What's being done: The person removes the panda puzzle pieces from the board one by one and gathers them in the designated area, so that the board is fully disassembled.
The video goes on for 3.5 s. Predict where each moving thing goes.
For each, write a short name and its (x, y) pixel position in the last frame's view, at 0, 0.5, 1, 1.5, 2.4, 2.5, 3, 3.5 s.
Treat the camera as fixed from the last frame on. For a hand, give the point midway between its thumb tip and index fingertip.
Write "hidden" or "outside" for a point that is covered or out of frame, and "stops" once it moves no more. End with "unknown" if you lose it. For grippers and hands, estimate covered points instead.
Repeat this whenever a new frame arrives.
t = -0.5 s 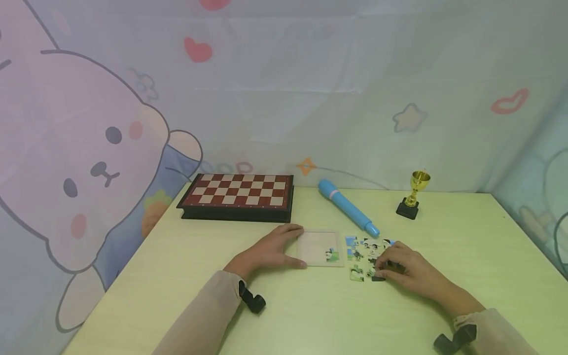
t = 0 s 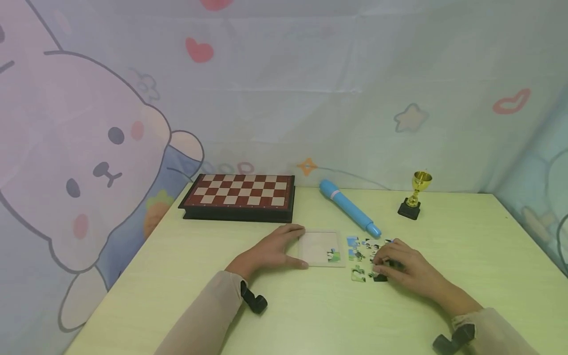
green and white panda puzzle corner piece: (334, 255) (333, 255) (333, 254) (333, 254) (382, 257) (394, 262) (407, 281) (403, 280)
right hand: (365, 262) (326, 250) (327, 251) (328, 249) (371, 252) (383, 255) (396, 267) (394, 266)

